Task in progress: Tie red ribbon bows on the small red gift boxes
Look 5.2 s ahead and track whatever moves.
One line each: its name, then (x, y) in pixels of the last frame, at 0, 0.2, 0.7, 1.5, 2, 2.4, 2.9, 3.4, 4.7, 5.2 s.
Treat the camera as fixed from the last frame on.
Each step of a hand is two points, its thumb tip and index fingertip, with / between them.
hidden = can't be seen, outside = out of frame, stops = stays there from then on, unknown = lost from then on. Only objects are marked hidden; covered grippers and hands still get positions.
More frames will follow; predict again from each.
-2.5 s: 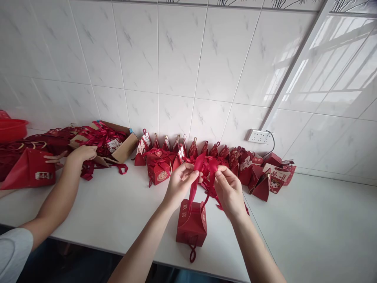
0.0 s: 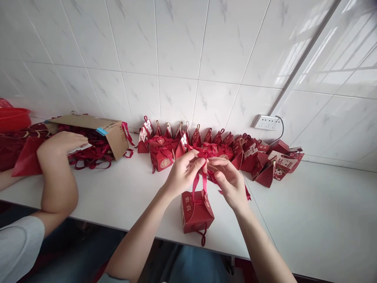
red satin ribbon: (204, 160) (206, 169) (209, 170) (207, 169) (207, 172) (196, 191) (198, 201) stops
red gift box with bow and round emblem: (163, 158) (163, 158) (163, 158) (163, 158) (163, 158) (163, 158) (163, 158) (163, 158) (165, 160) (230, 180)
left hand: (206, 158)/(206, 165) (209, 163)/(210, 167) (208, 164)/(209, 169) (207, 161)/(207, 167) (190, 166)/(194, 170) (157, 183)/(157, 186) (149, 201)/(147, 204) (175, 203)/(176, 202) (165, 168)/(155, 155) (219, 190)/(217, 158)
right hand: (215, 174)/(208, 166) (201, 177)/(204, 171) (213, 169)/(215, 177) (211, 171)/(210, 173) (224, 167)/(227, 159) (239, 184)/(240, 184) (245, 194)/(246, 195) (217, 195)/(214, 196) (234, 207)/(230, 212) (231, 196)/(249, 165)

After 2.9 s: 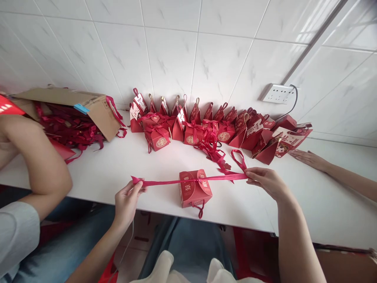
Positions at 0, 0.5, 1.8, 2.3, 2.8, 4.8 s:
red gift box with bow and round emblem: (158, 138) (158, 138) (159, 140) (231, 160) hidden (358, 191)
large red gift box with white tag: (287, 141) (287, 141) (287, 141) (287, 141) (287, 141) (280, 136)
left hand: (143, 182)/(142, 184) (171, 183)/(172, 181) (160, 148)/(148, 135) (217, 170)/(217, 136) (179, 149)/(175, 143) (176, 152)/(174, 149)
right hand: (245, 173)/(245, 173) (215, 174)/(212, 175) (231, 184)/(227, 188) (230, 175)/(253, 143) unknown

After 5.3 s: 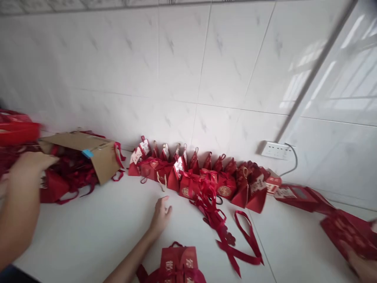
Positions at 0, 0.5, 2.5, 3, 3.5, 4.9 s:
large red gift box with white tag: (317, 214) (341, 226) stops
red pyramid box with white tag: (177, 173) (174, 170) hidden hidden outside outside
red gift box with bow and gold cord: (164, 172) (164, 172) (161, 170) (162, 169) (162, 170) outside
left hand: (168, 204)/(167, 197) (173, 168)/(170, 167) (164, 178)/(150, 168) (165, 179)/(153, 170) (163, 174)/(155, 165) unknown

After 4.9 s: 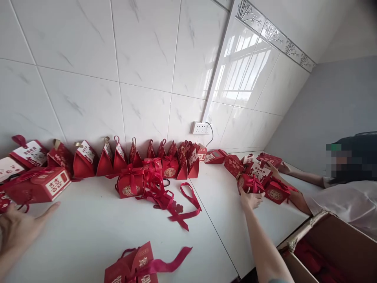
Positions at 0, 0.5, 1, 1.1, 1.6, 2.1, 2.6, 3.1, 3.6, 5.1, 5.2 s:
red gift box with gold characters: (132, 267) (132, 267) (132, 267) (132, 267) (132, 267) (132, 267) outside outside outside outside outside
red satin ribbon: (138, 274) (138, 274) (138, 274) (138, 274) (138, 274) (138, 274) (137, 282) (137, 281) outside outside (145, 279)
red gift box with bow and gold cord: (250, 186) (257, 194) (274, 214) stops
red gift box with bow and cream label: (40, 186) (25, 189) (69, 200) (111, 208) (209, 199) (254, 195) (253, 203) stops

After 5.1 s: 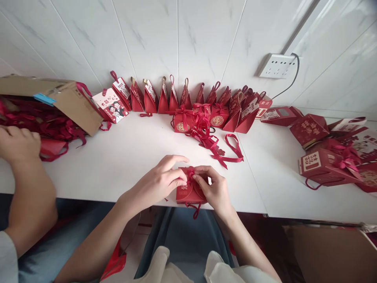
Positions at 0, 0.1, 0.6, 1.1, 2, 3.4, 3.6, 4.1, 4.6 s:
red satin ribbon: (190, 175) (192, 172) (192, 172) (191, 173) (192, 176) (189, 179) (189, 178) (193, 182) (187, 181)
left hand: (184, 178)/(184, 185) (189, 175)/(190, 183) (198, 165)/(197, 166) (188, 174)/(188, 179) (187, 171)/(191, 184) (176, 177)/(177, 186) (179, 180)/(179, 182) (183, 186)/(184, 190) (182, 189)/(183, 193)
right hand: (195, 173)/(195, 171) (195, 173)/(197, 171) (194, 174)/(206, 172) (196, 173)/(204, 173) (202, 172)/(200, 176) (217, 180)/(205, 180) (210, 180)/(208, 179) (200, 177)/(208, 194) (199, 176)/(208, 193)

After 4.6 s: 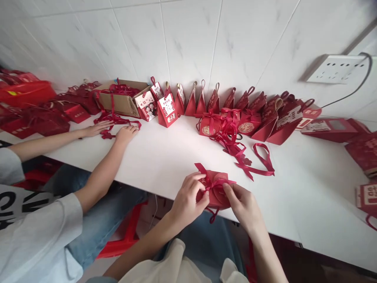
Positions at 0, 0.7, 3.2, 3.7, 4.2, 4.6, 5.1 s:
red gift box with gold characters: (216, 190) (213, 189) (208, 188) (209, 188) (210, 189) (199, 183) (220, 190)
red satin ribbon: (212, 184) (212, 184) (211, 180) (212, 180) (212, 181) (200, 172) (221, 179)
left hand: (206, 190)/(207, 195) (202, 184)/(199, 192) (137, 136)/(144, 133) unknown

